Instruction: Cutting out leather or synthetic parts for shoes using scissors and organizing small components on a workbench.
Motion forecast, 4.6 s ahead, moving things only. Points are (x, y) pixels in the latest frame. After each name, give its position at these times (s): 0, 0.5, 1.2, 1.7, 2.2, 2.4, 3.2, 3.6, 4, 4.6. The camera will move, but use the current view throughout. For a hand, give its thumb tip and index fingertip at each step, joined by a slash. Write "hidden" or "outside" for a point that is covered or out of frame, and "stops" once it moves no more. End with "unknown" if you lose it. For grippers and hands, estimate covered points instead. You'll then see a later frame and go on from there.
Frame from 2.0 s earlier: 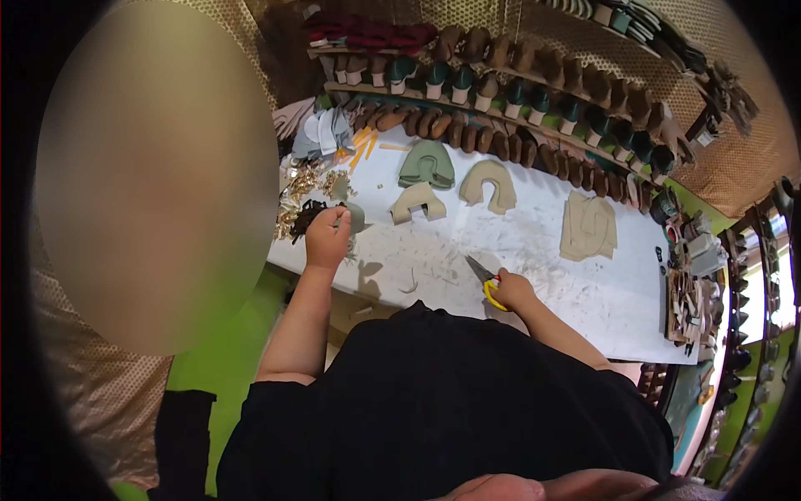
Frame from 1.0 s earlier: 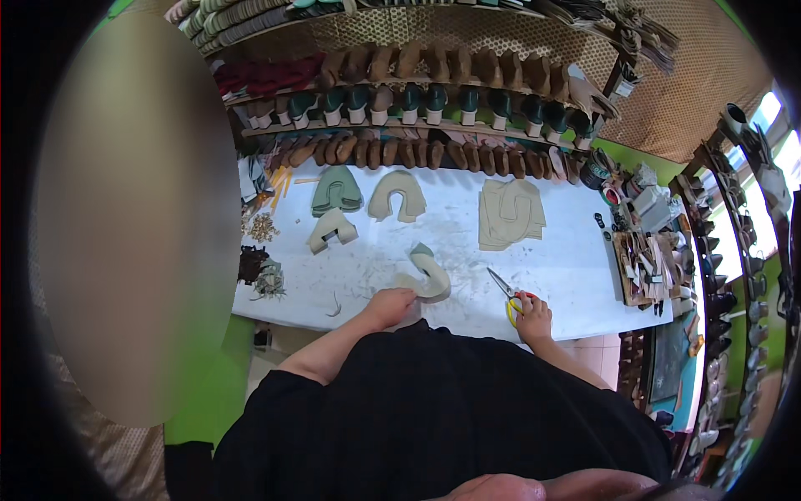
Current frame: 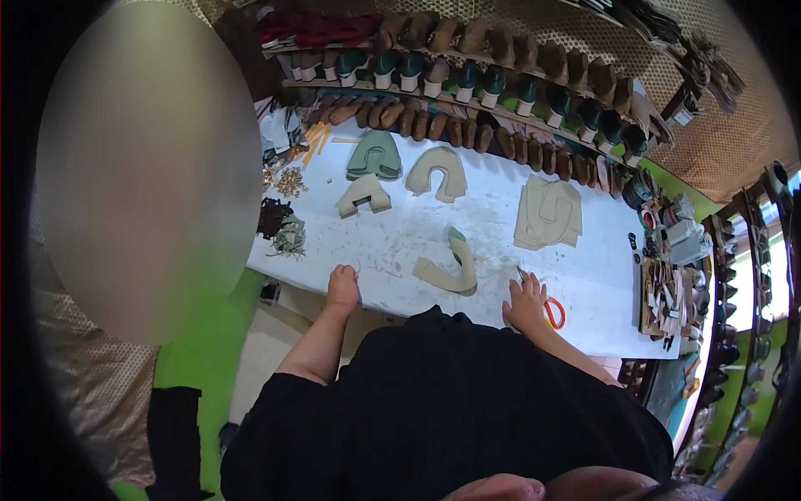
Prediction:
left hand: (357, 275)/(354, 274) (392, 274)/(390, 274) (296, 234)/(293, 231) (284, 273)/(257, 243) unknown
right hand: (506, 305)/(513, 282) (508, 305)/(516, 284) (491, 294)/(504, 277) (365, 269)/(374, 247) (301, 229)/(308, 216) (305, 224)/(310, 219) (285, 261)/(291, 234) (299, 253)/(300, 244) (309, 258)/(306, 237) (290, 263)/(284, 248)

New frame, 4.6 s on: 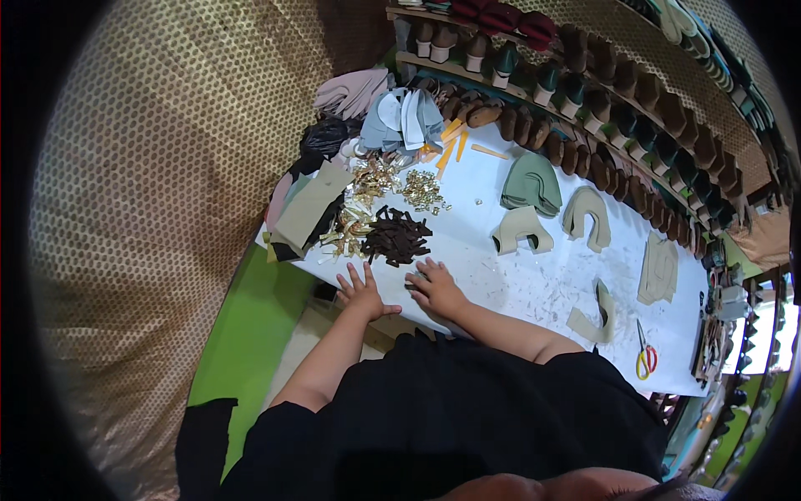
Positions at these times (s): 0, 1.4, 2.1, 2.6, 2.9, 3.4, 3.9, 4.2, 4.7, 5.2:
beige U-shaped shoe upper: (598, 319) (598, 319) (598, 319) (598, 319) (598, 319) (598, 319) (628, 289) (634, 287) (578, 308) (569, 313)
right hand: (415, 295)/(408, 276) (579, 323)/(587, 299) (577, 326)/(584, 304) (583, 320)/(591, 301) (619, 324)/(632, 307) (599, 336)/(604, 311) (638, 274)/(633, 271) (644, 273)/(642, 275) (595, 330)/(604, 309) (569, 323)/(569, 319)

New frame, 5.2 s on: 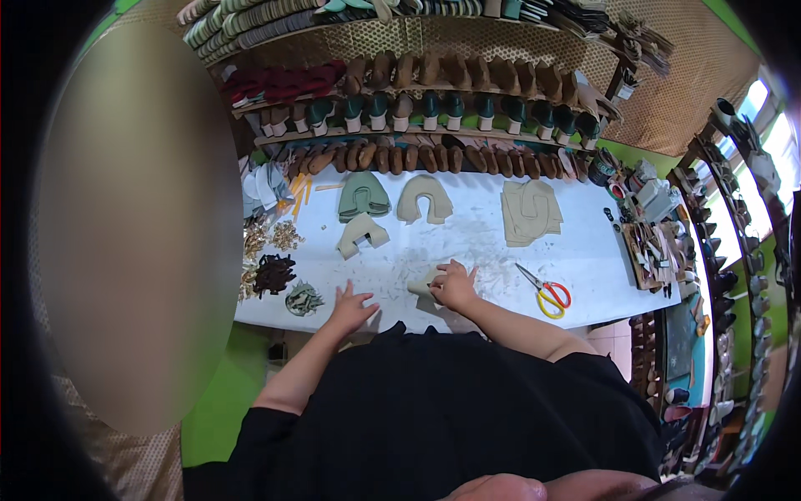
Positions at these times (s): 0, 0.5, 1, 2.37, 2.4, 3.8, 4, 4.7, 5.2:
scissors with red and yellow handles: (546, 292) (546, 292) (544, 287) (508, 304) (502, 305) (411, 324) (412, 324) (407, 313) (404, 310)
beige U-shaped shoe upper: (427, 284) (432, 284) (377, 294) (384, 286) stops
left hand: (379, 308)/(371, 296) (428, 275)/(425, 273) (361, 292)/(360, 286) (389, 304)/(384, 277) (390, 305)/(386, 277) (397, 308)/(393, 277) (397, 308)/(393, 277) (397, 310)/(393, 278) (391, 308)/(395, 280)
right hand: (433, 293)/(433, 290) (459, 278)/(461, 275) (535, 297)/(538, 296) (507, 312)/(512, 305) (498, 311)/(503, 307) (410, 314)/(405, 329) (411, 313)/(406, 327) (402, 303)/(403, 318) (400, 299)/(401, 315)

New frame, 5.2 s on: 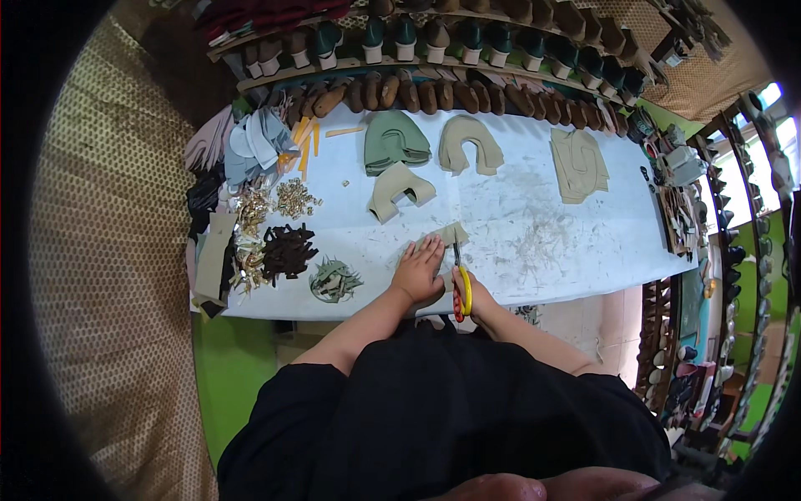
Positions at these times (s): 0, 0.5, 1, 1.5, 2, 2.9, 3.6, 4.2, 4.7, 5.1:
scissors with red and yellow handles: (461, 279) (459, 279) (471, 277) (476, 275) (476, 274) (475, 270) (479, 261) (484, 254) (514, 243) (514, 243)
right hand: (453, 266)/(451, 283) (451, 267)/(452, 283) (459, 268)/(465, 283) (466, 270)/(475, 282) (463, 269)/(472, 284) (464, 266)/(474, 276) (465, 261)/(476, 270) (472, 258)/(486, 262) (510, 249)/(526, 242) (509, 247)/(514, 230)

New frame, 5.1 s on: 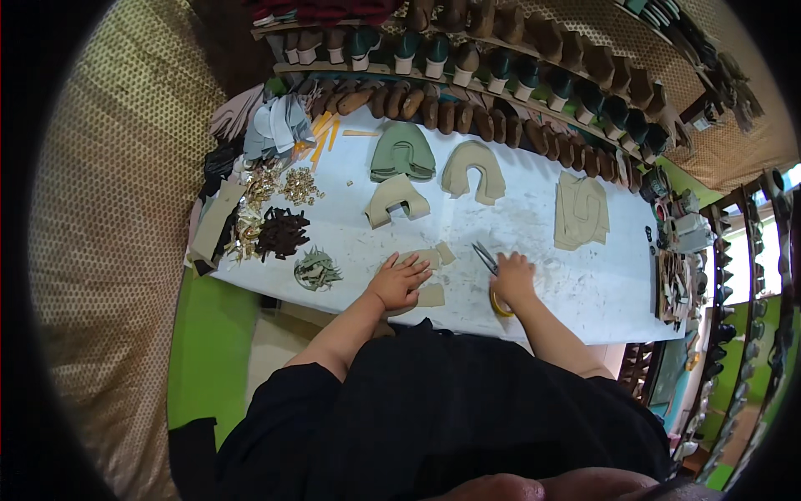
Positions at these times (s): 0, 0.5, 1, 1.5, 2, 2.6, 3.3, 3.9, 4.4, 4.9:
beige U-shaped shoe upper: (418, 276) (418, 276) (418, 276) (418, 276) (418, 276) (413, 276) (537, 255) (553, 253) (500, 225) (477, 166)
small beige offcut: (446, 253) (446, 251) (440, 250) (417, 234) (317, 265) (317, 265) hidden hidden hidden hidden
left hand: (416, 293)/(431, 272) (407, 278)/(412, 253) (307, 312)/(291, 292) (270, 327)/(250, 308) (260, 316)/(242, 297) (291, 297)/(276, 273) (516, 266)/(511, 248) (522, 269)/(509, 258) (473, 237)/(464, 231) (461, 175)/(455, 171)
right hand: (492, 279)/(501, 263) (448, 264)/(454, 256) (447, 251)/(456, 238) (422, 239)/(431, 224) (389, 270)/(386, 246) (413, 270)/(408, 256) (536, 276)/(540, 259) (574, 264)/(571, 257) (522, 244)/(519, 237) (494, 189)/(495, 182)

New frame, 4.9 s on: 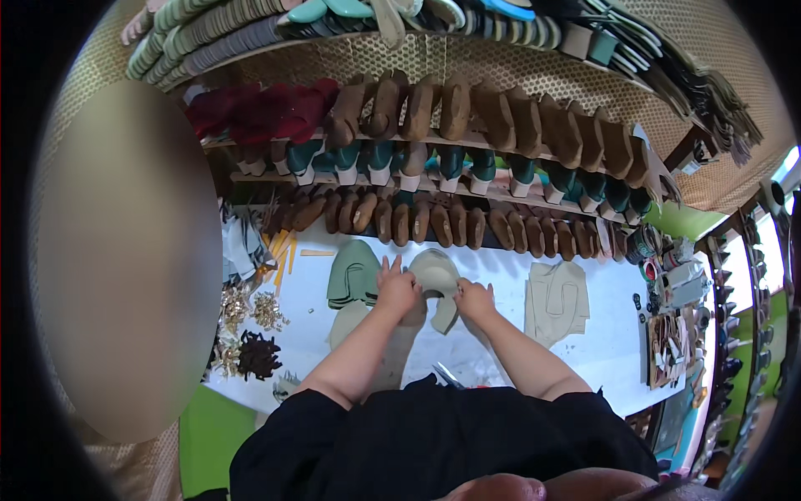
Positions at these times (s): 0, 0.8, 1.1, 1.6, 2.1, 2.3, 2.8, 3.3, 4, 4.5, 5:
scissors with red and yellow handles: (451, 380) (451, 380) (451, 380) (451, 380) (451, 380) (451, 380) (451, 380) (465, 380) (499, 374) stops
beige U-shaped shoe upper: (348, 323) (348, 323) (348, 323) (348, 323) (348, 323) (348, 323) (348, 323) (348, 323) (348, 323) (356, 323) (380, 394)
left hand: (419, 288)/(414, 284) (433, 290)/(431, 265) (434, 288)/(431, 264) (435, 326)/(426, 294) (376, 382)/(365, 355) (355, 382)/(337, 357) (340, 397)/(316, 373) (323, 381)/(305, 357) (345, 338)/(335, 327) (340, 328)/(334, 324) (353, 360)/(345, 366)
right hand: (456, 297)/(458, 287) (431, 291)/(436, 267) (432, 288)/(436, 264) (454, 310)/(456, 287) (501, 363)/(506, 339) (504, 365)/(508, 341) (488, 384)/(490, 363) (481, 398)/(485, 375) (504, 409)/(517, 387) (499, 417)/(514, 387) (497, 407)/(508, 379)

